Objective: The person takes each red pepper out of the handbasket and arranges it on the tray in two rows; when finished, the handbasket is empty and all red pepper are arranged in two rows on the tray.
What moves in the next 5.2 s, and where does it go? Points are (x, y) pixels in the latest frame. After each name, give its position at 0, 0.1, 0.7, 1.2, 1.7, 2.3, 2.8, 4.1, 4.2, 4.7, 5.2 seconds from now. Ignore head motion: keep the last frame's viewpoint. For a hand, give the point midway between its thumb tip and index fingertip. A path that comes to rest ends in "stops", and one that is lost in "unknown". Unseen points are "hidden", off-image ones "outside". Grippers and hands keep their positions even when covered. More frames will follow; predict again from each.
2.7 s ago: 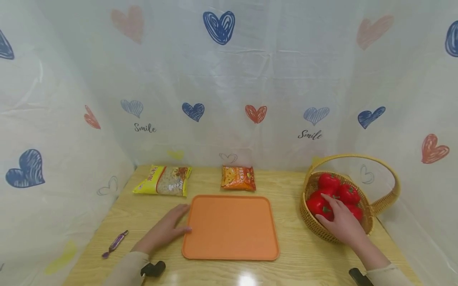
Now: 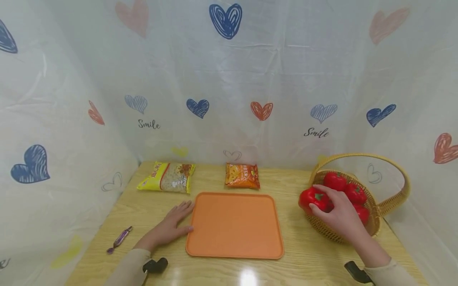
red bell pepper: (314, 201) (311, 201) (294, 202) (275, 202) (259, 201) (239, 200) (225, 197) (207, 194) (206, 194) (206, 194) (203, 193)
right hand: (312, 199) (310, 199) (292, 201) (273, 201) (254, 201) (234, 200) (220, 197) (201, 193) stops

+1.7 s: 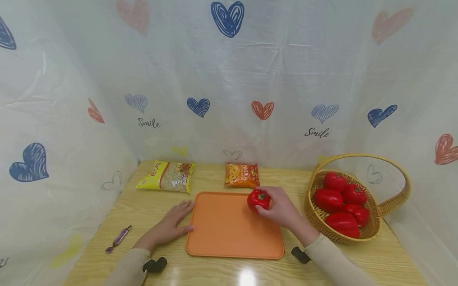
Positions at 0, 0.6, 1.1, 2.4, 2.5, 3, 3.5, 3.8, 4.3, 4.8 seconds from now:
red bell pepper: (259, 201) (239, 199) (225, 197) (207, 194) stops
right hand: (254, 200) (235, 200) (220, 197) (201, 193) (201, 193) (200, 194) (200, 193) (202, 193) (208, 194) (217, 199)

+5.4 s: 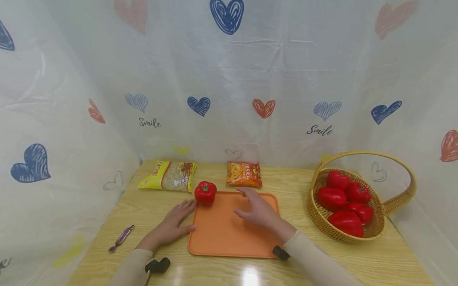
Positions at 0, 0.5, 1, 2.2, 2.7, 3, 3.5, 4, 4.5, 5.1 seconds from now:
red bell pepper: (346, 223) (346, 223) (346, 223) (346, 223) (345, 220) (345, 220) (343, 218) (339, 216) stops
right hand: (233, 202) (251, 204) (271, 206) (336, 209) (345, 214) (346, 216) (344, 217) (338, 215) stops

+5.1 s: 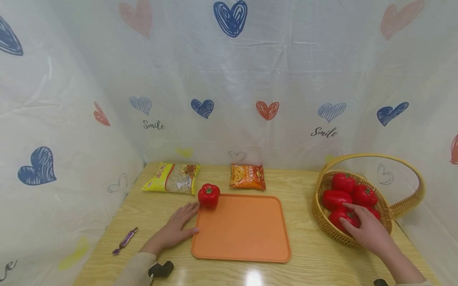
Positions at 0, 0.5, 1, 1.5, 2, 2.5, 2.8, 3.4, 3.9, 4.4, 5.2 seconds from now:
red bell pepper: (343, 218) (342, 218) (343, 218) (343, 217) (343, 216) (344, 213) (343, 211) (334, 207) (327, 208) (312, 207) (284, 206)
right hand: (341, 215) (337, 216) (338, 216) (337, 216) (337, 213) (339, 209) (337, 207) (329, 206) (321, 206) (307, 205) (280, 205)

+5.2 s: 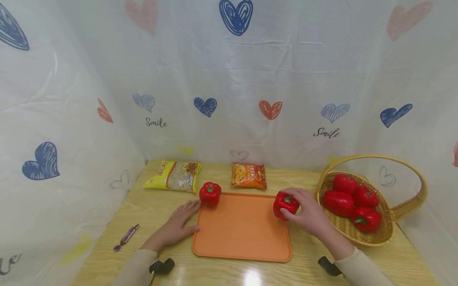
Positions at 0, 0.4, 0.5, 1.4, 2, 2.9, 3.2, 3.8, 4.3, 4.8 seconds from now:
red bell pepper: (286, 206) (275, 204) (273, 203) (253, 197) (244, 195) (239, 194) stops
right hand: (281, 204) (269, 202) (267, 202) (246, 196) (237, 195) (232, 194) (232, 194) (233, 194) (239, 192) (250, 193)

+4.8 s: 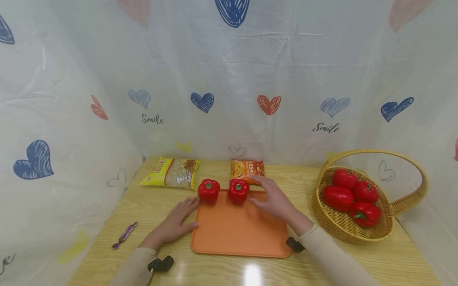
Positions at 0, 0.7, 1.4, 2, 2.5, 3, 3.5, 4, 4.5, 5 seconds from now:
right hand: (249, 190) (269, 194) (293, 198) (317, 203) (337, 207) (352, 212) (358, 214) (360, 215) (357, 213) (358, 208)

